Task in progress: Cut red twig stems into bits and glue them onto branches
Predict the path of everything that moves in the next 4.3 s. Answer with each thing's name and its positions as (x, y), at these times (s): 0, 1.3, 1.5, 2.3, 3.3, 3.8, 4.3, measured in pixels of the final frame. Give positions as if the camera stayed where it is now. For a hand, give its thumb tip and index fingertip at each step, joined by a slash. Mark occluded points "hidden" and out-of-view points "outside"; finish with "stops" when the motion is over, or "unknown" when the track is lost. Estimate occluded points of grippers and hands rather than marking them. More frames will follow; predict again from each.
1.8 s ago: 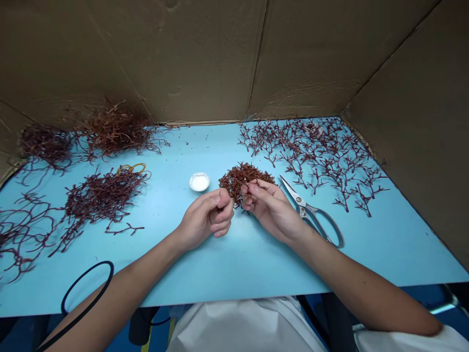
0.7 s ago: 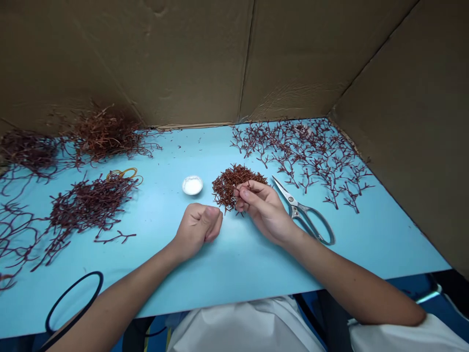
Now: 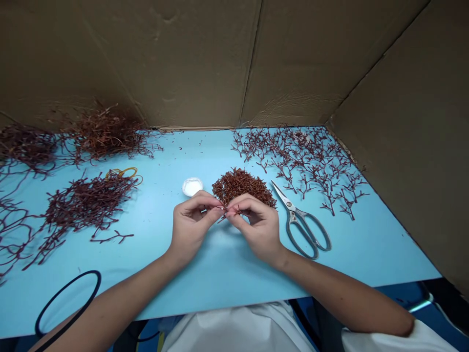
small red twig branch: (226, 210) (220, 208) (221, 200) (220, 201) (228, 204) (228, 213) (230, 214)
short red twig bit: hidden hidden hidden (258, 179) (235, 199) (232, 208) (233, 209)
left hand: (226, 207)/(222, 208) (220, 200)/(213, 207) (220, 197)/(212, 204) (218, 198)/(214, 203) (223, 206)/(219, 209) (227, 212)/(226, 214) (226, 213)/(229, 218)
right hand: (226, 212)/(229, 217) (234, 204)/(234, 201) (258, 178)/(253, 176) (259, 178)/(256, 182) (238, 199)/(236, 198) (232, 204)/(240, 205) (231, 207)/(240, 206)

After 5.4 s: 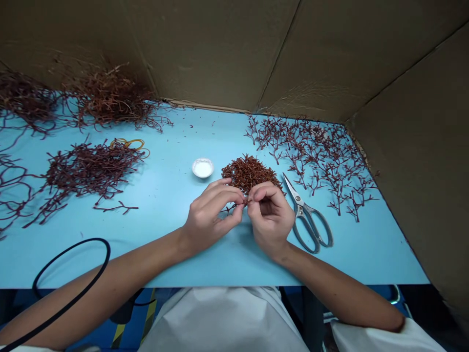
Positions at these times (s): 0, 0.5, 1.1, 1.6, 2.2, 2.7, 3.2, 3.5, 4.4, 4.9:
small red twig branch: (244, 202) (239, 195) (242, 194) (237, 184) (299, 139) (343, 122) hidden hidden hidden hidden
left hand: (240, 202)/(244, 209) (238, 189)/(236, 190) (235, 195)/(242, 197) (231, 183)/(233, 186) (296, 135)/(299, 137) (334, 123)/(339, 119) (344, 92)/(355, 84) (312, 166)/(313, 164) (242, 225)/(228, 232) (251, 241)/(235, 242)
right hand: (250, 197)/(255, 203) (245, 196)/(239, 187) (240, 197)/(240, 193) (255, 186)/(251, 174) (380, 153)/(389, 158) outside (427, 184)/(403, 188) (326, 193)/(320, 197) (252, 215)/(251, 222) (262, 226)/(248, 231)

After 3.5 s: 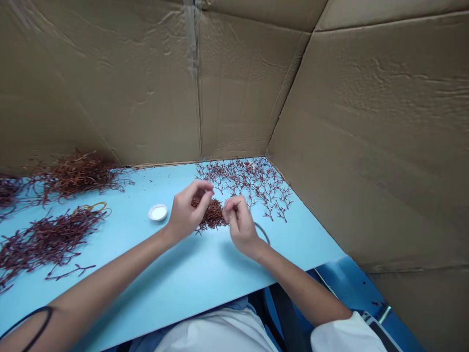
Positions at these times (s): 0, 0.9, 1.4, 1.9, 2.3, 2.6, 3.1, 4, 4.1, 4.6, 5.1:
left hand: (210, 193)/(212, 191) (176, 243)/(172, 255) (185, 254)/(182, 263) (195, 261)/(190, 266) (192, 255)/(186, 263) (189, 252)/(194, 264) (198, 253)/(192, 265) (181, 261)/(186, 255) (145, 241)/(147, 228) (147, 252)/(148, 227) (151, 208)/(150, 193)
right hand: (225, 206)/(224, 209) (189, 236)/(190, 242) (189, 239)/(187, 249) (196, 232)/(186, 233) (192, 232)/(185, 240) (196, 232)/(192, 242) (187, 242)/(180, 244) unknown

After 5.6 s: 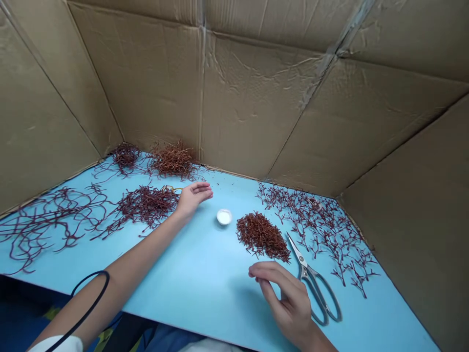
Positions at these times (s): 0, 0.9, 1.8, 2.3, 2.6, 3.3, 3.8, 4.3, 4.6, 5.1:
left hand: (214, 191)/(209, 186) (183, 177)/(218, 177) (206, 181)/(206, 184) (213, 189)/(212, 182) (213, 191)/(212, 194) (215, 189)/(212, 200) (217, 191)/(212, 205) (224, 199)/(218, 205) (217, 196)/(209, 217) (181, 173)/(183, 175)
right hand: (263, 277)/(251, 277) (213, 267)/(205, 242) (237, 188)/(230, 189) (233, 182)/(229, 185) (230, 179)/(229, 180) (228, 184)/(228, 190) (230, 189)/(236, 200) (228, 196)/(235, 204) (230, 199)/(230, 202) (199, 201)/(197, 198)

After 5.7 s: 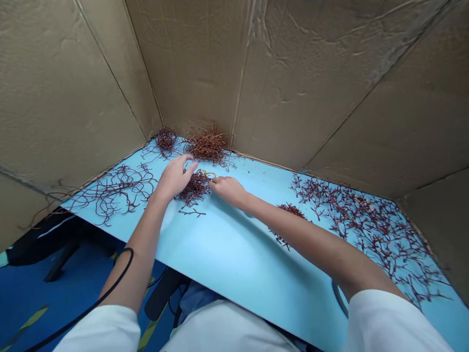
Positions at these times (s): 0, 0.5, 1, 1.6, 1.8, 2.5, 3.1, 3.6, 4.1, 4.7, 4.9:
heap of dark red branches: (192, 188) (198, 191) (212, 185) (207, 183) stops
forked red twig branch: hidden (222, 187) (248, 176) (282, 222) (272, 244) (263, 253) stops
thin red twig branch: hidden hidden (258, 175) (295, 219) (294, 238) (276, 210) (258, 200) (255, 202) (259, 197) stops
forked dark red twig: (192, 212) (206, 224) (217, 224) stops
left hand: (196, 164)/(195, 161) (212, 197)/(207, 180) (226, 189)/(221, 175) (287, 220)/(286, 206) (289, 240)/(290, 227) (271, 225)/(265, 223) (246, 198)/(249, 196) (244, 199)/(247, 200) (247, 192)/(247, 192) stops
right hand: (216, 187)/(213, 189) (228, 191)/(228, 193) (265, 174)/(261, 177) (305, 221)/(299, 225) (301, 238)/(296, 242) (293, 214)/(288, 214) (269, 203)/(265, 204) (265, 205)/(260, 206) (269, 200)/(266, 200) stops

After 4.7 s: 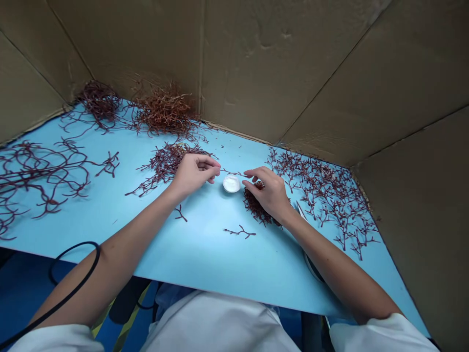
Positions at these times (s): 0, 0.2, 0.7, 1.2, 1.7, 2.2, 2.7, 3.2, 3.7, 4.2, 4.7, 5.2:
thin red twig branch: (232, 173) (231, 175) (226, 179) (226, 178) (232, 177) (236, 182) (234, 182) (238, 182) (239, 182) (236, 182) (242, 185) (294, 185)
left hand: (220, 170)/(220, 170) (218, 172)/(220, 172) (214, 170)/(217, 170) (215, 169)/(218, 170) (219, 171)/(221, 173) (224, 179)/(226, 181) (221, 177)/(223, 180) (222, 179)/(224, 182) (223, 182)/(223, 184) (221, 179)/(221, 184) (231, 177)/(234, 180) (251, 186)/(253, 184)
right hand: (245, 180)/(242, 179) (244, 179)/(240, 180) (238, 182)/(236, 186) (238, 181)/(237, 186) (246, 181)/(244, 181) (254, 181)/(251, 187) (251, 180)/(249, 186) (252, 183)/(251, 184) (250, 182)/(249, 183) (247, 182)/(247, 183) (254, 186)/(254, 188) (292, 196)/(287, 197)

